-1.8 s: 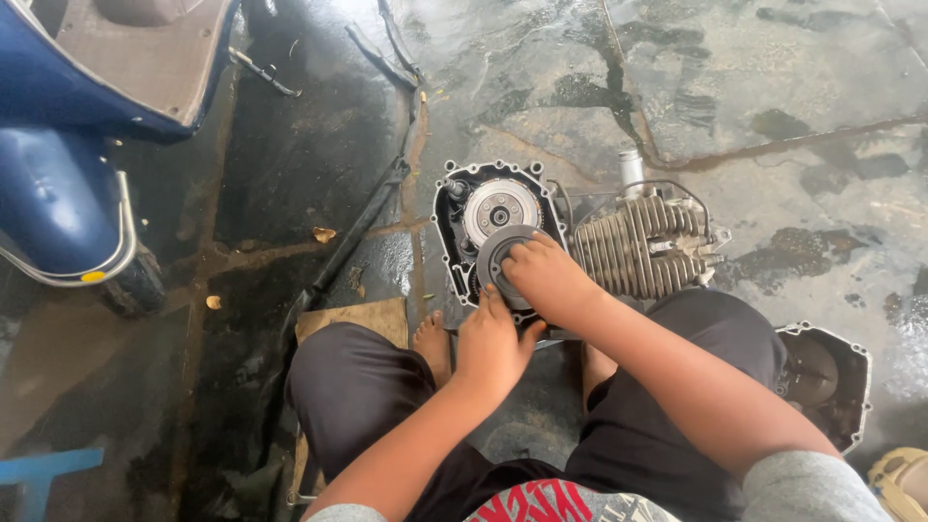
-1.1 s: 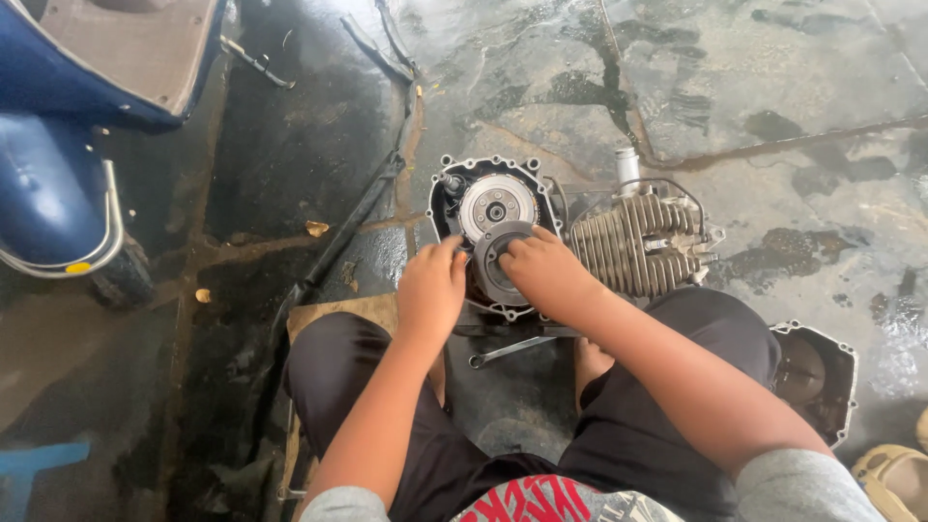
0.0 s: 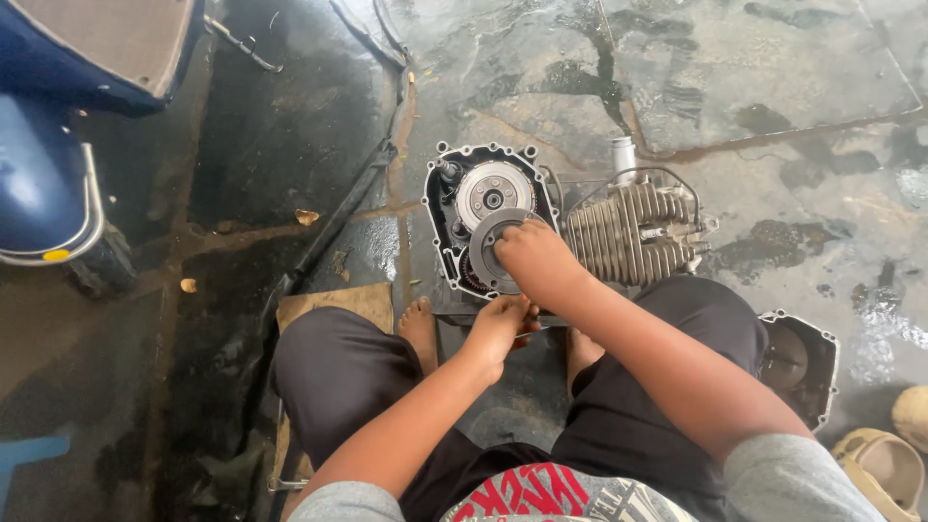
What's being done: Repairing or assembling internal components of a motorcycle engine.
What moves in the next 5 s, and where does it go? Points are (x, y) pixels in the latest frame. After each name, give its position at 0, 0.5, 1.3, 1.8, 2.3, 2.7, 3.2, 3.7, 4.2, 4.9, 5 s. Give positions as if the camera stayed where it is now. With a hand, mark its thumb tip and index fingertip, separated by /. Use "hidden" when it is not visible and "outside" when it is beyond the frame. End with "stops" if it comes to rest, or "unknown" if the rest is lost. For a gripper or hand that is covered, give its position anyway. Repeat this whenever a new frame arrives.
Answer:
left hand: (521, 297)/(526, 306) (471, 251)/(481, 263) (473, 247)/(482, 265) (543, 304)/(548, 307) (495, 264)/(499, 274) (471, 238)/(478, 245) (522, 276)/(528, 284) (495, 266)/(503, 273) (503, 271)/(509, 275) (478, 258)/(495, 276) (448, 238)/(467, 259)

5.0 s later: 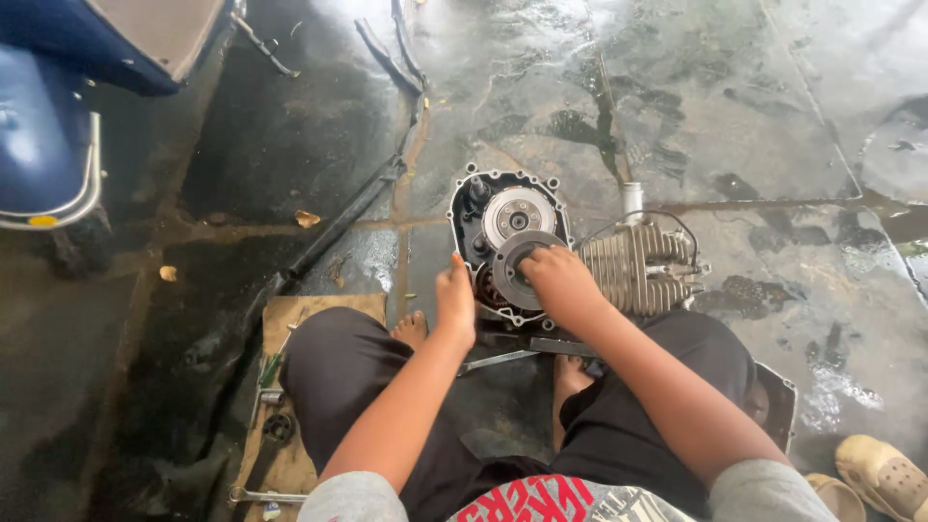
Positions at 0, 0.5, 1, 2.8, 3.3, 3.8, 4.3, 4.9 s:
round grey metal rotor disc: (532, 270) (529, 268) (521, 265) hidden (513, 264) (529, 266) (519, 271) (520, 271)
left hand: (458, 257)/(471, 281) (511, 295)/(520, 304) (479, 260)/(483, 284) (490, 297)/(494, 303) (490, 266)/(491, 272) (487, 258)/(497, 272) (485, 271)/(503, 291) (554, 352)/(545, 349)

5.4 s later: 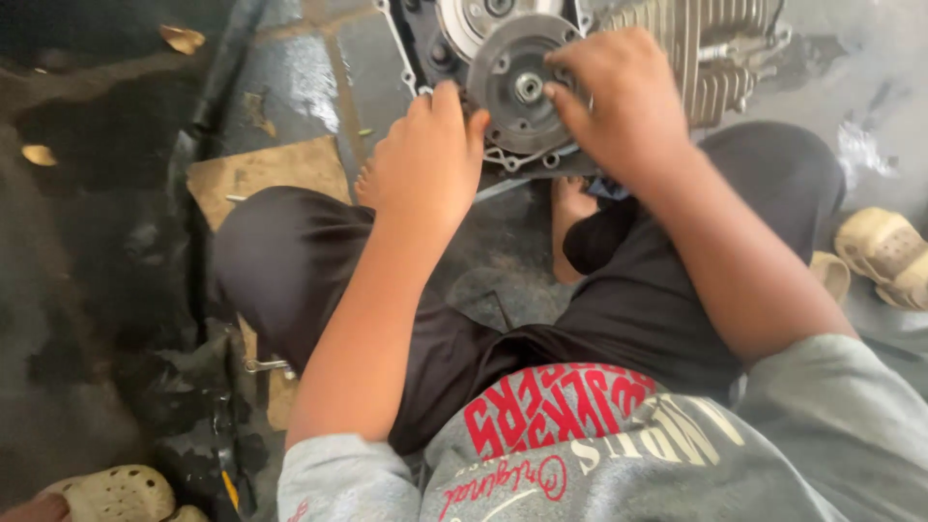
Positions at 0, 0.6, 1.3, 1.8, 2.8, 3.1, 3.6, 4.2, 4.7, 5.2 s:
round grey metal rotor disc: (531, 86) (521, 61) (532, 63) (528, 63) (525, 72) (523, 73) (524, 69) (526, 67) (523, 75) (523, 84)
left hand: (486, 114)/(450, 99) (501, 109)/(488, 121) (479, 66)/(467, 75) (470, 103)/(475, 105) (557, 148)/(566, 152) (481, 90)/(500, 103) (451, 82)/(483, 95) (469, 86)/(493, 107) (469, 81)/(489, 86) (552, 134)/(542, 117)
right hand: (548, 97)/(552, 67) (515, 83)/(531, 65) (536, 88)/(524, 77) (530, 92)/(521, 75) (530, 104)/(520, 87) (531, 100)/(520, 85) (533, 100)/(521, 85) (533, 98)/(521, 88) (528, 102)/(520, 86) (532, 108)/(522, 95)

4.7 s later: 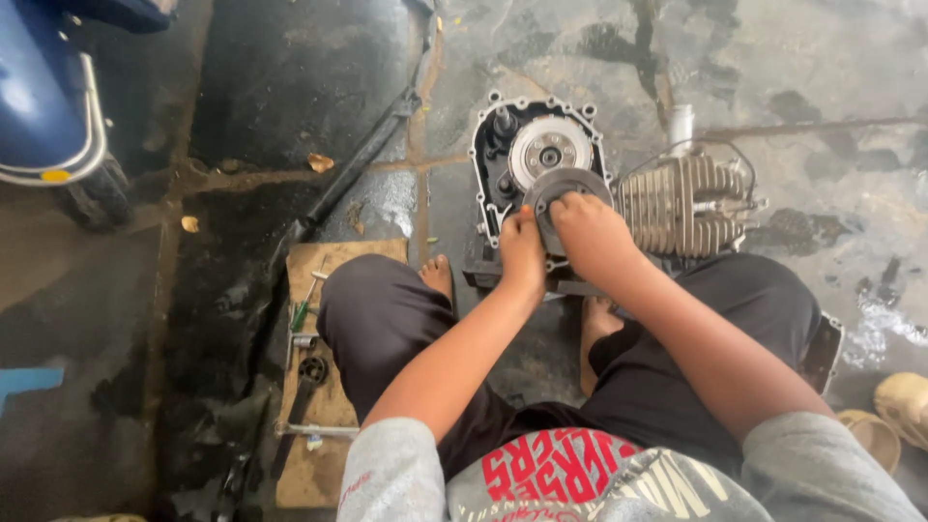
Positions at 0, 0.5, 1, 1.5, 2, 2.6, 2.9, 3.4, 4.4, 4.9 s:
round grey metal rotor disc: (566, 212) (566, 216) (560, 210) (560, 219) (555, 226) (553, 223) (546, 227) (553, 221) (549, 204) (556, 207)
left hand: (526, 210)/(539, 216) (583, 254)/(577, 241) (541, 246)/(543, 253) (528, 228)/(532, 246) (509, 239)/(527, 253) (553, 270)/(559, 286) (499, 242)/(529, 251) (503, 227)/(523, 247) (493, 211)/(520, 226) (567, 267)/(574, 268)
right hand: (567, 229)/(563, 218) (570, 233)/(563, 223) (564, 230)/(558, 221) (559, 247)/(558, 228) (557, 249)/(554, 234) (552, 253)/(550, 234) (551, 252)/(548, 234) (553, 238)/(548, 228) (552, 226)/(544, 213) (571, 208)/(576, 194)

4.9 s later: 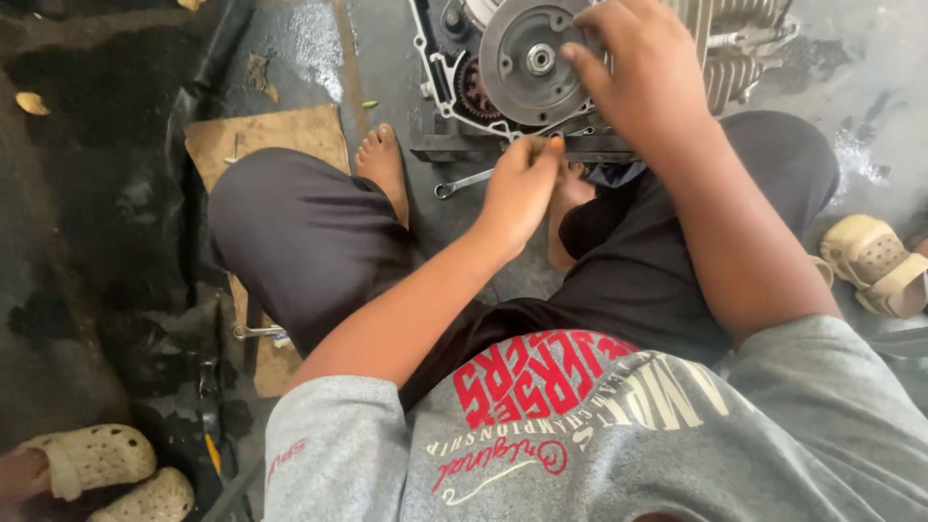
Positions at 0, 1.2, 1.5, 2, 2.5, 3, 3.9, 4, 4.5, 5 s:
round grey metal rotor disc: (541, 59) (538, 57) (534, 58) (547, 60) (546, 46) (536, 46) (538, 40) (536, 45) (532, 51) (544, 37)
left hand: (554, 151)/(562, 150) (466, 38)/(463, 36) (456, 40)/(456, 37) (447, 35)/(451, 31) (445, 18)/(465, 25) (427, 7)/(457, 20) (485, 17)/(488, 24) (512, 25)/(497, 28) (509, 8)/(496, 0) (504, 14)/(491, 10)
right hand: (564, 61)/(572, 35) (552, 74)/(547, 59) (538, 84)/(532, 59) (558, 84)/(553, 63) (532, 60)/(548, 29) (541, 74)/(543, 45) (542, 49)/(548, 30) (543, 48)/(548, 33) (536, 84)/(533, 53) (546, 64)/(544, 30)

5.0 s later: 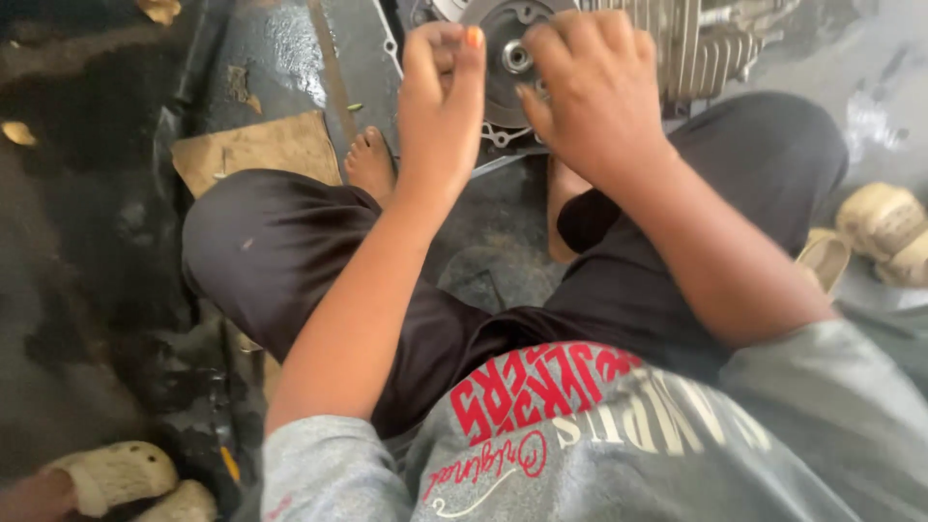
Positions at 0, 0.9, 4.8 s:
round grey metal rotor disc: (518, 57) (498, 71) (527, 25)
left hand: (473, 39)/(460, 32) (447, 18)/(437, 47) (552, 79)/(527, 103)
right hand: (522, 83)/(517, 50) (504, 92)/(502, 60) (599, 12)/(610, 26)

